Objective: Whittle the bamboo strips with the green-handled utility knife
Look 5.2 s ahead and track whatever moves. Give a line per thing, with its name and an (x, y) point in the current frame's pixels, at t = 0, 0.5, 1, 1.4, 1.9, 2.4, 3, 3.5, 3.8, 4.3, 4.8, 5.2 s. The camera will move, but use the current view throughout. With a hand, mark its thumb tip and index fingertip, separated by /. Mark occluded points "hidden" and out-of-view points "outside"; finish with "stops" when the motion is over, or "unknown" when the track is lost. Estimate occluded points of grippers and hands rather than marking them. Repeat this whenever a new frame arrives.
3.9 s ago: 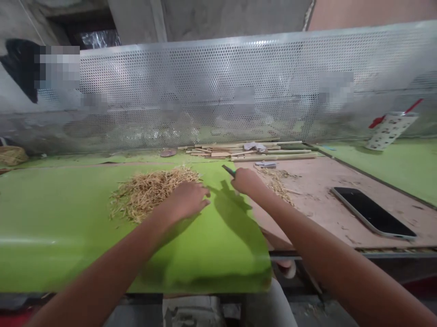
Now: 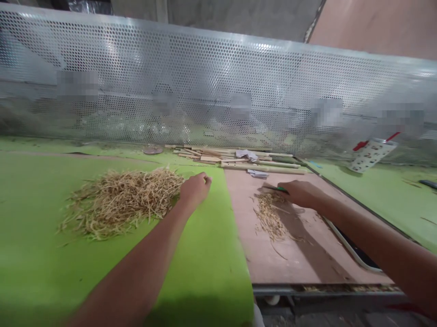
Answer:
green-handled utility knife: (281, 190) (291, 177) (228, 196) (247, 216) (263, 210) (183, 206) (226, 175) (226, 174) (231, 174) (214, 184) (219, 191) (230, 218)
short flat bamboo strip: hidden hidden hidden hidden hidden (184, 227) (212, 167) (207, 178) (205, 185) (206, 186) (207, 189) (208, 206)
left hand: (210, 178)/(207, 182) (211, 179)/(209, 184) (182, 153)/(186, 159) (174, 148)/(180, 155) (163, 146)/(174, 152) (124, 141)/(145, 141) (212, 169)/(215, 170) (210, 175)/(211, 173) (209, 174)/(209, 168) (210, 171)/(210, 168) (211, 174)/(213, 171) (217, 194)/(217, 186)
right hand: (279, 191)/(283, 193) (284, 183)/(287, 185) (225, 203)/(228, 203) (246, 227)/(246, 229) (261, 217)/(264, 218) (182, 216)/(186, 216) (213, 174)/(218, 179) (221, 173)/(220, 175) (221, 171)/(224, 178) (219, 177)/(221, 185) (219, 183)/(227, 193) (231, 225)/(232, 221)

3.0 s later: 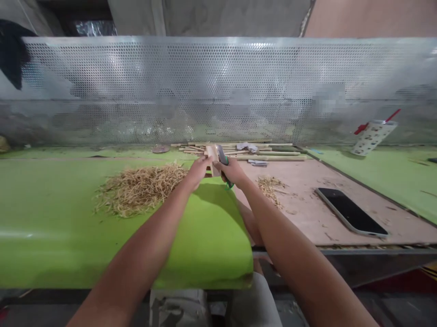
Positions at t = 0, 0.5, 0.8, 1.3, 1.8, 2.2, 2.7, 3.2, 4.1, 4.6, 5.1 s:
green-handled utility knife: (225, 162) (226, 162) (230, 162) (216, 172) (221, 178) (230, 198) (251, 198) (235, 214) (230, 214) stops
short flat bamboo strip: (212, 156) (209, 167) (207, 173) (208, 173) (209, 175) (211, 188) (221, 178) (212, 194) (215, 203) stops
left hand: (212, 157)/(215, 159) (211, 164)/(212, 163) (211, 163)/(210, 158) (211, 160)/(211, 158) (211, 161)/(213, 160) (217, 177)/(217, 171) (215, 187)/(215, 182) (220, 177)/(220, 175) (229, 172)/(223, 188) stops
right hand: (213, 161)/(218, 166) (221, 161)/(221, 164) (220, 159)/(224, 166) (220, 165)/(223, 173) (220, 170)/(228, 180) (231, 202)/(232, 201) (249, 202)/(253, 200) (238, 218)/(235, 215) (231, 218)/(235, 217) (228, 216)/(231, 217) (233, 220)/(226, 212)

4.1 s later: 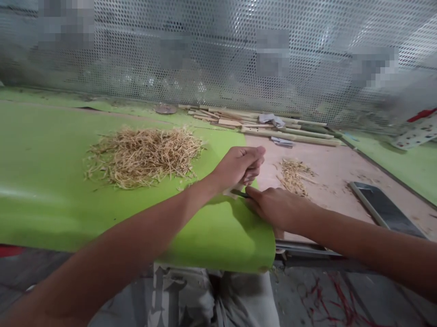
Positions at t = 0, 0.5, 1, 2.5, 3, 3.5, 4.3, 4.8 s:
green-handled utility knife: (246, 196) (243, 196) (244, 198) (244, 205) (251, 201) (249, 199) (242, 202) (255, 200)
left hand: (268, 148)/(252, 168) (267, 147)/(253, 167) (263, 146)/(251, 166) (259, 143)/(250, 164) (268, 148)/(254, 170) (268, 150)/(254, 169) (265, 146)/(251, 166) (271, 151)/(259, 173)
right hand: (248, 202)/(251, 200) (246, 200)/(246, 200) (252, 206)/(242, 194) (258, 214)/(250, 205) (264, 213)/(256, 203) (261, 211)/(253, 202) (258, 211)/(246, 201) (262, 210)/(261, 205)

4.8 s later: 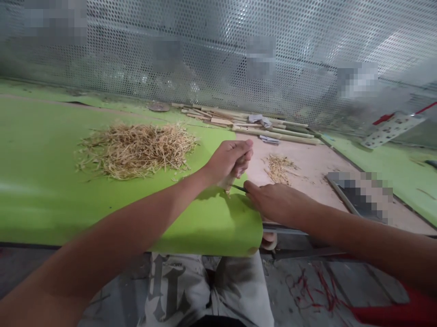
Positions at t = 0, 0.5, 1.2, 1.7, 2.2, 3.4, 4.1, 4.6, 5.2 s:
green-handled utility knife: (244, 190) (239, 194) (237, 186) (234, 193) (240, 189) (244, 191) (237, 187) (239, 194) (248, 188)
left hand: (256, 140)/(246, 161) (256, 141)/(246, 161) (255, 140)/(243, 160) (254, 139)/(244, 159) (256, 140)/(246, 163) (253, 135)/(247, 154) (251, 134)/(243, 153) (247, 130)/(240, 151) (249, 130)/(241, 154)
right hand: (251, 198)/(249, 194) (253, 201)/(245, 196) (241, 192)/(241, 189) (245, 201)/(235, 190) (250, 198)/(246, 192) (246, 195)/(249, 192) (240, 192)/(241, 192) (251, 200)/(246, 195) (248, 189)/(251, 187)

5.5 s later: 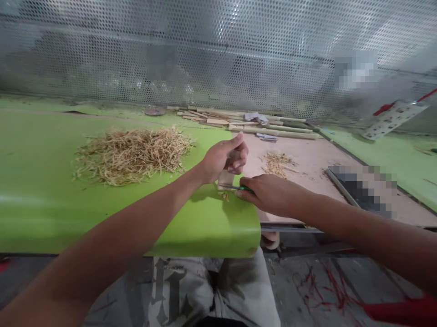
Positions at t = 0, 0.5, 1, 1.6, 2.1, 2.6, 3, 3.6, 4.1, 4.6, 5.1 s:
green-handled utility knife: (242, 189) (267, 170) (269, 165) (240, 189) (235, 189) (229, 194) (236, 191) (230, 192) (236, 194) (238, 190) (236, 193)
short flat bamboo strip: (227, 176) (216, 157) (216, 160) (221, 172) (221, 179) (221, 178) (222, 178) (221, 180) (222, 177) (225, 179) (219, 171)
left hand: (244, 132)/(242, 156) (214, 112)/(219, 131) (215, 114)/(220, 134) (237, 127)/(230, 154) (243, 136)/(233, 161) (239, 132)/(234, 156) (245, 135)/(239, 161) (242, 133)/(236, 157) (236, 130)/(232, 152) (246, 136)/(236, 158) (225, 125)/(223, 146)
right hand: (237, 193)/(245, 194) (263, 174)/(260, 167) (253, 185)/(245, 168) (243, 195)/(241, 189) (239, 197)/(239, 191) (245, 202)/(237, 194) (244, 199)/(242, 193) (242, 198)/(233, 188) (243, 202)/(242, 194) (239, 193)/(245, 192) (247, 203)/(243, 196)

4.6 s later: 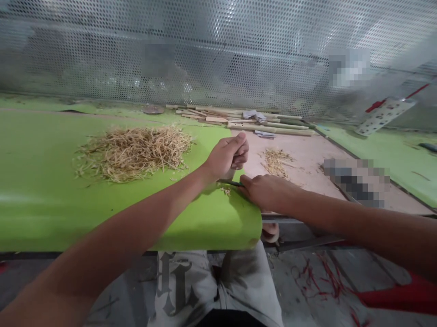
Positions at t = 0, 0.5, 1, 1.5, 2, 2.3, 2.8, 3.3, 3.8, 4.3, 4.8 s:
green-handled utility knife: (239, 184) (237, 188) (238, 181) (234, 180) (234, 183) (234, 176) (232, 178) (243, 176) (242, 168) (235, 165) (232, 168)
short flat bamboo strip: (227, 174) (221, 166) (223, 168) (224, 170) (222, 165) (223, 164) (221, 165) (220, 162) (220, 157) stops
left hand: (246, 131)/(238, 153) (226, 121)/(224, 141) (236, 125)/(231, 146) (238, 124)/(233, 148) (229, 117)/(231, 141) (233, 118)/(235, 143) (228, 118)/(230, 140) (227, 116)/(231, 139) (226, 115)/(229, 140) (235, 118)/(234, 141) (232, 117)/(232, 141)
right hand: (240, 187)/(245, 187) (248, 196)/(244, 191) (243, 186)/(244, 182) (236, 185)/(238, 182) (242, 187)/(240, 183) (238, 180)/(238, 176) (232, 181)/(235, 178) (246, 180)/(245, 177) (239, 170)/(245, 171) (231, 166)/(238, 166) (229, 170)/(237, 171)

